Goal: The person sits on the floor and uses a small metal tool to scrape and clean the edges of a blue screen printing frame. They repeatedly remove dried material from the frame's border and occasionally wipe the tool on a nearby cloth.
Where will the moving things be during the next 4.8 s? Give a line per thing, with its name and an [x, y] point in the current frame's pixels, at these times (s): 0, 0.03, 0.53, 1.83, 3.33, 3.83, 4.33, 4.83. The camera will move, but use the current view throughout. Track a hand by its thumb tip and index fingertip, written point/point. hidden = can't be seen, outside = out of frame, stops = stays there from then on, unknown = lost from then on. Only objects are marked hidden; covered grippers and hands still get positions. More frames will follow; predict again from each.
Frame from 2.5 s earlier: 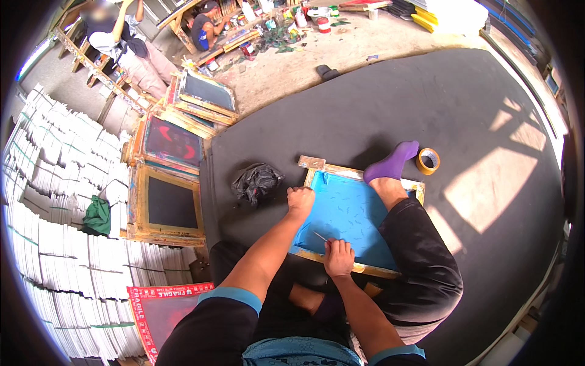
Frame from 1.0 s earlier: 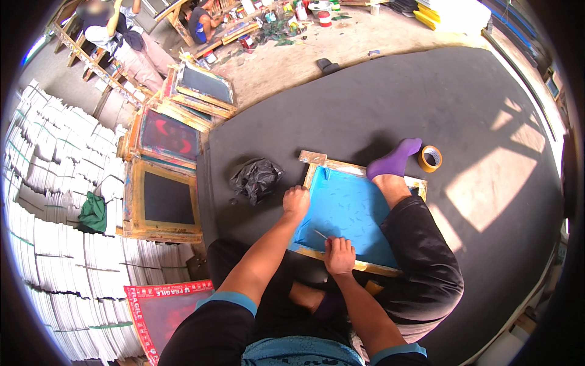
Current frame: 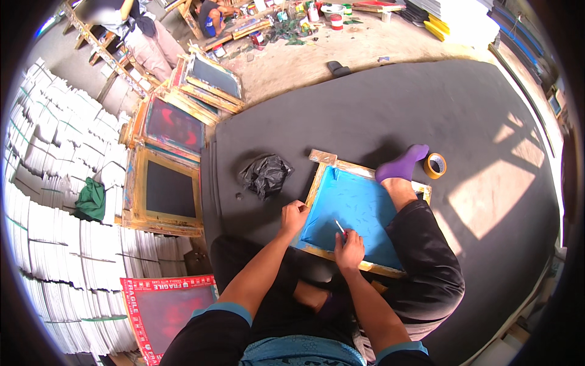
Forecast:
red-handled screwdriver: [342, 230] [343, 229] [321, 212] [273, 161] [300, 181] [294, 174] [294, 178] [294, 182]
black plastic bag: [265, 175] [265, 175] [265, 175] [257, 161] [254, 163] [254, 162] [261, 156] [201, 175]
left hand: [306, 206]/[304, 206] [306, 208]/[304, 208] [306, 216]/[309, 220] [257, 179]/[252, 180] [246, 179]/[245, 181] [246, 178]/[246, 179] [251, 175]/[253, 176] [197, 199]/[199, 196]
right hand: [338, 234]/[344, 233] [339, 233]/[345, 232] [309, 215]/[312, 217] [267, 168]/[273, 165] [292, 192]/[296, 191] [295, 179]/[297, 178] [263, 166]/[260, 161] [213, 180]/[207, 168]

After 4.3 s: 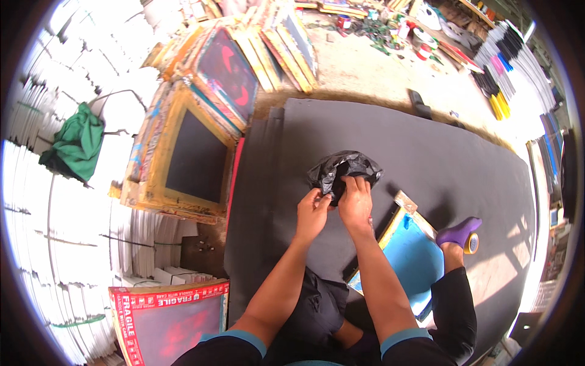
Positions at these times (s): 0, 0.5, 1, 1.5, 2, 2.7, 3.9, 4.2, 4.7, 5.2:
red-handled screwdriver: [366, 212] [368, 218] [368, 218] [368, 218] [368, 218] [368, 218] [397, 244] [388, 250] [386, 247] [385, 245]
black plastic bag: [345, 174] [259, 166] [222, 186] [220, 192] [220, 184] stops
left hand: [329, 195]/[329, 195] [249, 200]/[252, 197] [212, 217]/[218, 213] [254, 191]/[252, 188] [251, 183]/[250, 184] [265, 188]/[261, 187] [361, 245]/[355, 239] [360, 255]/[356, 245] [362, 257]/[360, 248] [362, 255]/[363, 249]
right hand: [346, 189]/[344, 181] [295, 192]/[297, 175] [306, 210]/[309, 194] [316, 216]/[318, 202] [325, 219]/[327, 207] [327, 225]/[330, 213] [391, 243]/[393, 238] [387, 256]/[387, 247] [386, 252]/[383, 244] [386, 253]/[381, 243]

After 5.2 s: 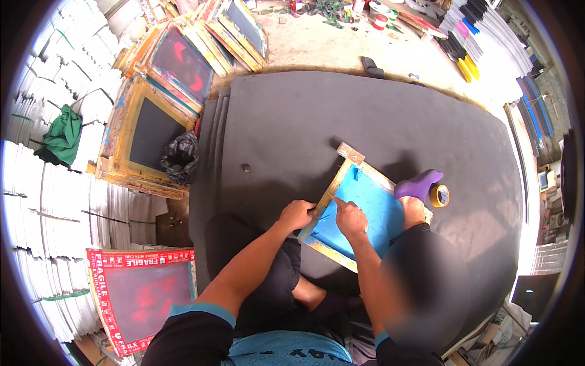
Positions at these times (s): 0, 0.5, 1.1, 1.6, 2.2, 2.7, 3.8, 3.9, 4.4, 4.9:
red-handled screwdriver: [337, 200] [342, 202] [343, 199] [340, 200] [335, 205] [346, 217] [348, 225] [348, 224] [348, 224] [342, 225]
left hand: [316, 213]/[317, 207] [317, 213]/[316, 206] [316, 213]/[314, 206] [315, 212]/[314, 205] [312, 208]/[311, 200] [321, 192]/[321, 190] [321, 194]/[320, 191] [320, 194]/[319, 192] [315, 194]/[315, 189] [312, 203]/[309, 200]
right hand: [340, 210]/[335, 200] [348, 212]/[341, 201] [348, 211]/[341, 198] [344, 213]/[339, 198] [339, 215]/[333, 203] [343, 225]/[342, 217] [343, 232]/[342, 222] stops

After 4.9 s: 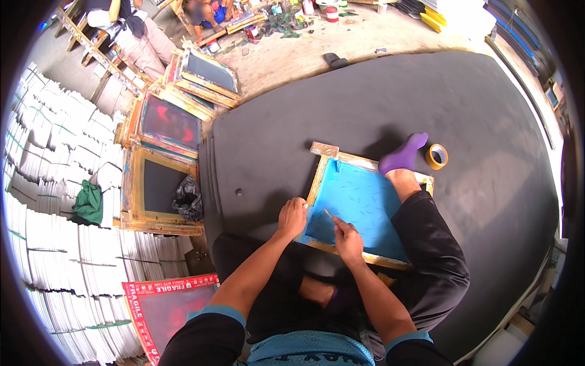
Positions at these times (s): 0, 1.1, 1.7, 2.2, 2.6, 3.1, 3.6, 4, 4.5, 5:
red-handled screwdriver: [333, 218] [328, 199] [326, 204] [326, 203] [332, 201] [335, 206] [336, 209] stops
left hand: [306, 206]/[303, 204] [306, 208]/[303, 209] [304, 208]/[302, 209] [304, 207]/[302, 208] [312, 198]/[310, 196] [316, 199]/[314, 197] [314, 204]/[308, 203] [313, 199]/[308, 199] [318, 191]/[315, 189] [303, 184]/[299, 186]
right hand: [337, 227]/[336, 218] [340, 206]/[330, 198] [338, 210]/[327, 202] [337, 211]/[326, 202] [339, 210]/[334, 201] [340, 217]/[337, 207] [341, 218]/[338, 210] [343, 220]/[340, 211] [345, 218]/[342, 211] [333, 219]/[338, 211]

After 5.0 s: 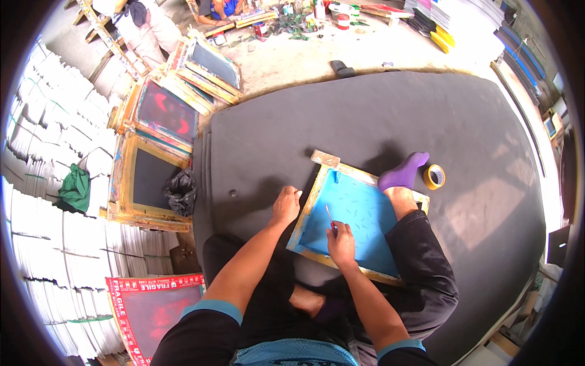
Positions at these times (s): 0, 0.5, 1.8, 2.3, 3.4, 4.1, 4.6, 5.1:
red-handled screwdriver: [332, 223] [293, 212] [275, 203] [291, 214] [353, 243] [335, 232] [321, 218] [318, 217]
left hand: [299, 192]/[295, 193] [255, 187]/[261, 195] [202, 182]/[202, 183] [190, 196]/[188, 195] [291, 209]/[287, 209] [307, 216]/[301, 218] [307, 217]/[305, 210] [304, 220]/[306, 212]
right hand: [327, 230]/[333, 223] [285, 204]/[293, 201] [247, 205]/[244, 192] [289, 215]/[298, 198] [350, 246]/[356, 249] [335, 237]/[339, 233] [328, 231]/[322, 217] [330, 230]/[319, 218]

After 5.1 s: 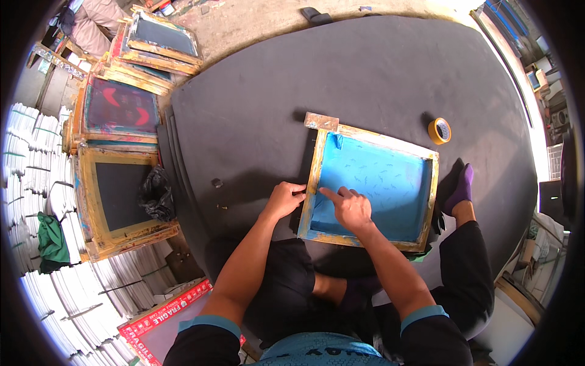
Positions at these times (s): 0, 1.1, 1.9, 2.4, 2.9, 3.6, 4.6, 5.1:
red-handled screwdriver: [324, 191] [320, 199] [319, 199] [330, 191] [341, 202] [328, 196] [311, 183] [314, 209]
left hand: [305, 195]/[306, 185] [302, 193]/[307, 185] [299, 193]/[307, 185] [310, 187]/[310, 178] [313, 186]/[311, 184] [309, 195]/[304, 195] [303, 206]/[297, 205] [302, 196]/[302, 199]
right hand: [339, 203]/[324, 191] [335, 207]/[320, 196] [334, 206]/[320, 195] [342, 203]/[333, 192] [349, 211]/[342, 200] [337, 204]/[329, 192] [313, 187]/[318, 184] [314, 212]/[320, 210]

